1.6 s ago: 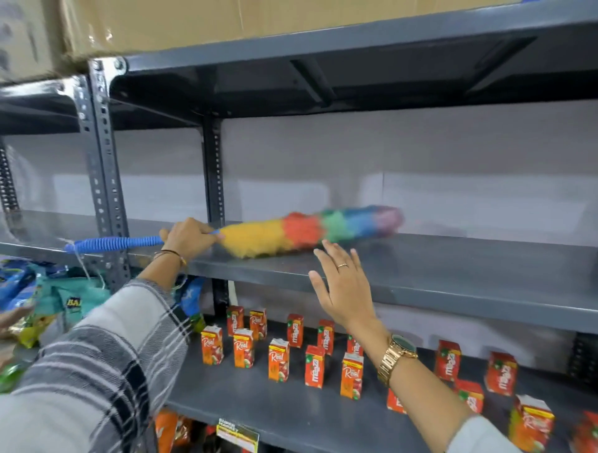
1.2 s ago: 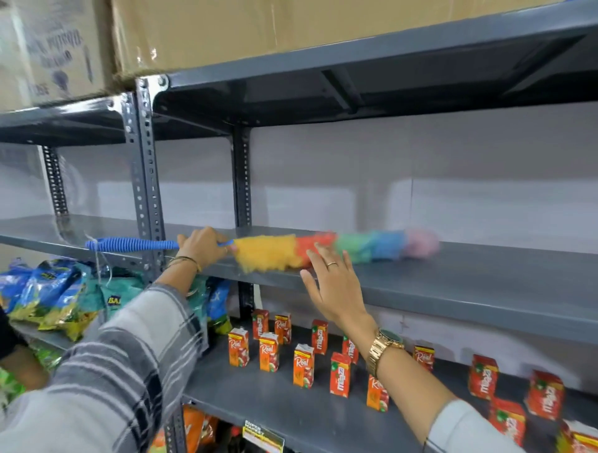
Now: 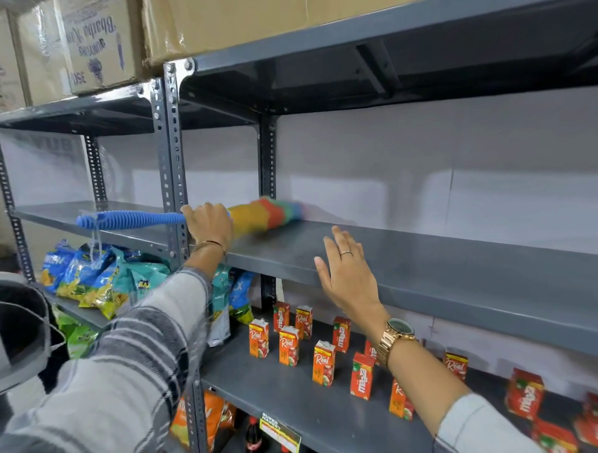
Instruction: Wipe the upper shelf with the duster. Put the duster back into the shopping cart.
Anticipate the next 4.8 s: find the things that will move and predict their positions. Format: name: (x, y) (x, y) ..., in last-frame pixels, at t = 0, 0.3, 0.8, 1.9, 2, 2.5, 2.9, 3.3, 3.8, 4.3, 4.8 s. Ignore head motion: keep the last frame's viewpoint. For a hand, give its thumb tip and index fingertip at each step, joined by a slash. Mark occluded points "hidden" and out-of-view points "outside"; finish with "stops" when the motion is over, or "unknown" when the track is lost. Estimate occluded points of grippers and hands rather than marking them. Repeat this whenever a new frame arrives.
rainbow duster with blue handle: (243, 219) (261, 233) (325, 232) outside (580, 276) outside (585, 288) outside outside hidden outside
left hand: (227, 214)/(218, 220) (243, 224)/(233, 227) (301, 221)/(294, 217) (543, 270)/(521, 273) (547, 259)/(519, 259) (593, 261)/(564, 261) (539, 262)/(517, 263) (557, 265)/(543, 269) outside outside outside
right hand: (318, 257)/(327, 239) (319, 260)/(328, 238) (359, 257)/(367, 235) outside outside outside outside outside outside unknown

